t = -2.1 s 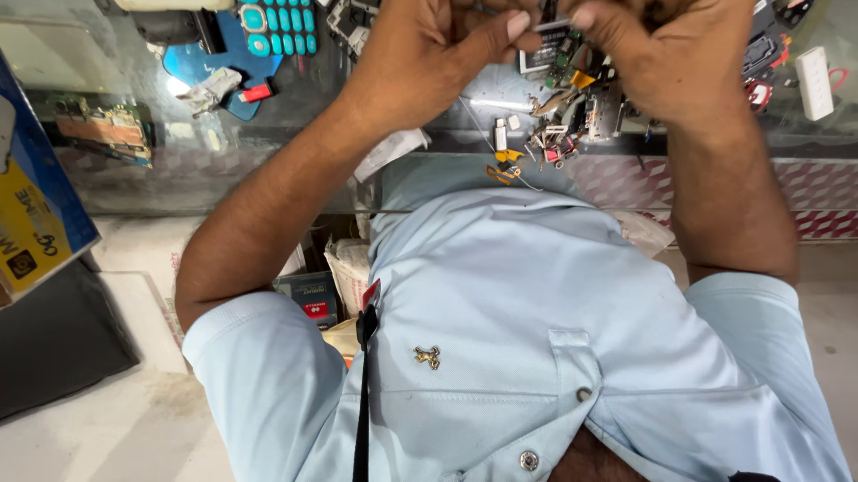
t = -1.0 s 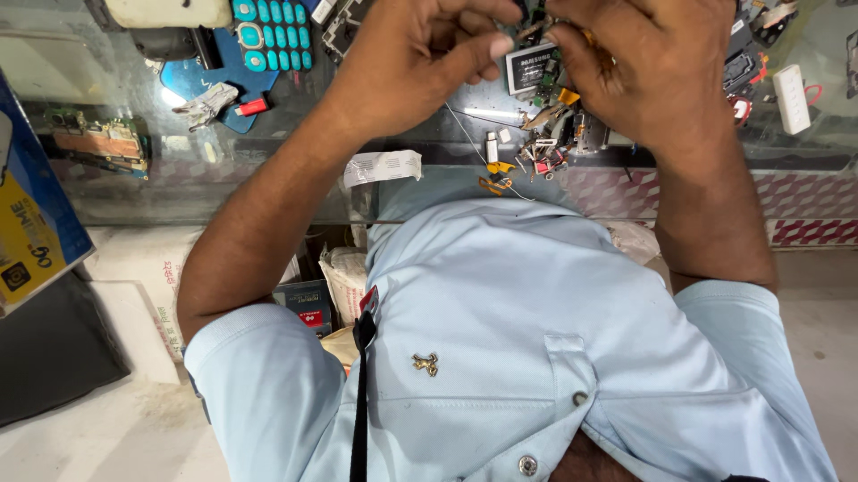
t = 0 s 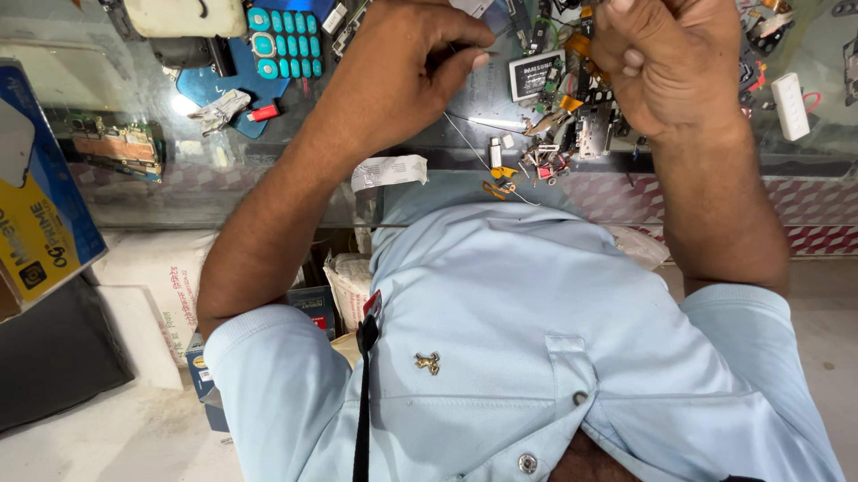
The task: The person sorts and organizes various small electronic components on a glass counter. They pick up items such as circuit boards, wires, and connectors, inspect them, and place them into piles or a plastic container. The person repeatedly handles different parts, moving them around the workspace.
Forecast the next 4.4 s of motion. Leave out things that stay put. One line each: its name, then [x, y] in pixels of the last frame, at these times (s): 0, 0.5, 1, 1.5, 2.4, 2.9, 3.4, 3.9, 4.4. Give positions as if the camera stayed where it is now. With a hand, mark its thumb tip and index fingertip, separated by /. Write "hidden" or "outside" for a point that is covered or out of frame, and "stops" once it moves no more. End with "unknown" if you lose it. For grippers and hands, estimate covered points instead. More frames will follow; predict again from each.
small round silver component: hidden [488, 28] [493, 21] [489, 10] [525, 32] hidden hidden hidden hidden
left hand: [497, 49]/[503, 31] [476, 14]/[493, 8] [476, 21]/outside [473, 13]/outside [500, 42]/[523, 0] [506, 92]/[520, 68] [531, 134]/[549, 100] [527, 96]/[531, 85] [542, 83]/[559, 59]
right hand: outside/[626, 25] outside/[597, 8] outside outside outside/[545, 16] unknown

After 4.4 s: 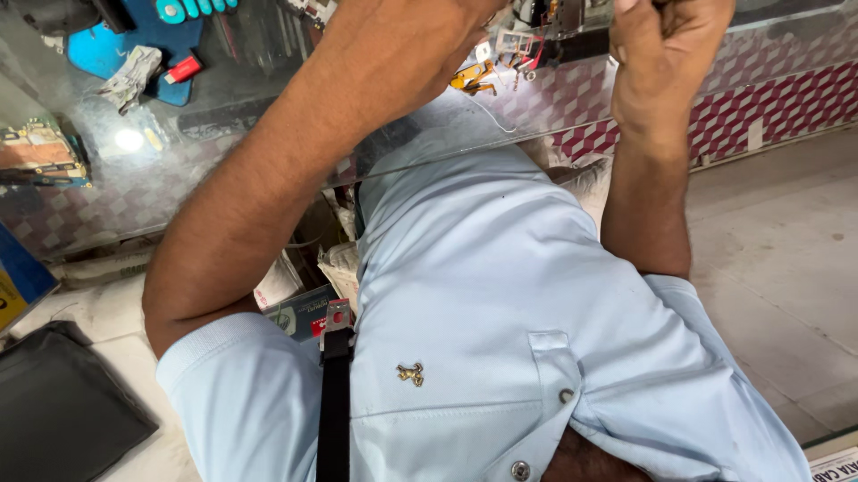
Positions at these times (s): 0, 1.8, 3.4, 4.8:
handful of small metal connectors: hidden [657, 48] [627, 42] hidden
left hand: [478, 30]/outside [456, 47]/[450, 16] [448, 15]/outside [424, 57]/[436, 31]
right hand: outside/[625, 11] [631, 43]/[628, 50] [748, 20]/[634, 11] [618, 18]/[630, 54]

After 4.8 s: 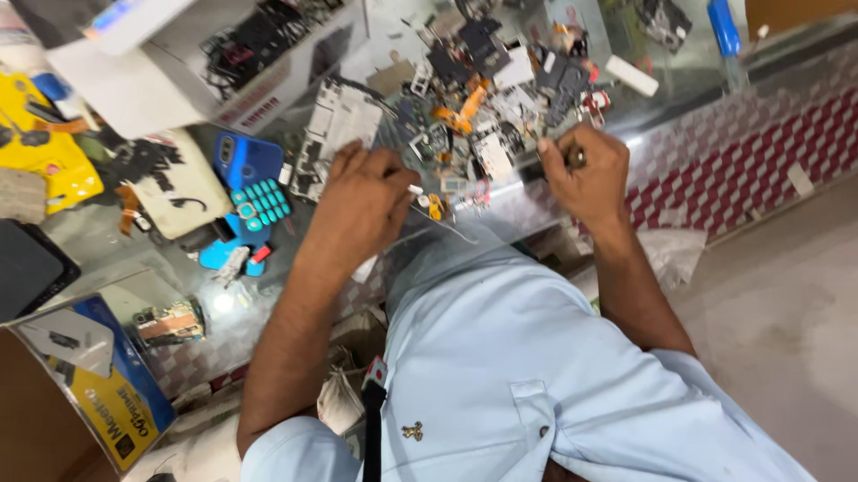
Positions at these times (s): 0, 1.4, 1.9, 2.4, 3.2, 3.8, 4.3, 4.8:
bunch of black phone parts with orange flex cables: [463, 104] [463, 104] [432, 111] [403, 118] [416, 116] [411, 114] [379, 94] [368, 127]
silver and black phone plate: [495, 154] [495, 154] [495, 154] [539, 153] hidden hidden hidden hidden
right hand: [545, 139]/[565, 158] [562, 155]/[560, 147] [552, 154]/[557, 145] [532, 175]/[537, 152] [559, 47]/[564, 71] [464, 126]/[477, 120] [445, 166]/[427, 136] [432, 155]/[440, 143]

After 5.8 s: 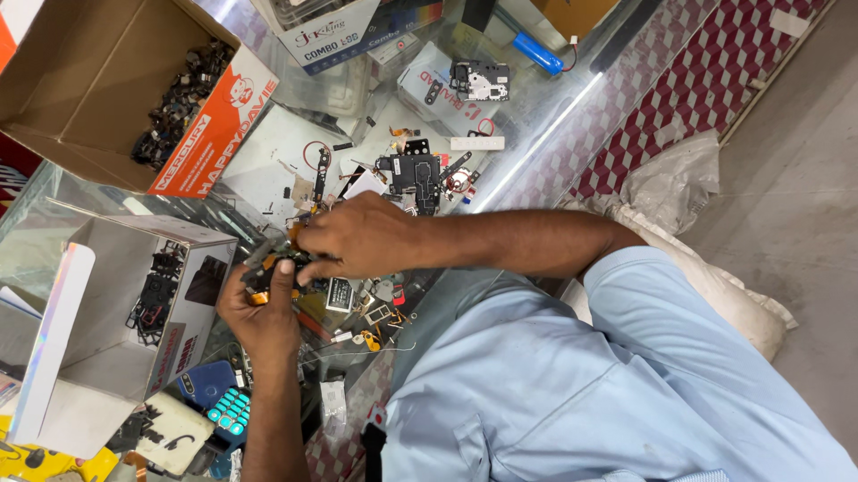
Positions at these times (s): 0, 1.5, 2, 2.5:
bunch of black phone parts with orange flex cables: [271, 262] [262, 216] [263, 217] [283, 215]
handful of small metal connectors: hidden hidden [354, 120] [348, 169]
left hand: [286, 252]/[277, 247] [249, 215]/[246, 211] [260, 212]/[249, 199] [311, 209]/[274, 183]
right hand: [302, 281]/[318, 247] [328, 121]/[343, 127] [359, 61]/[383, 98] [330, 147]/[337, 157]

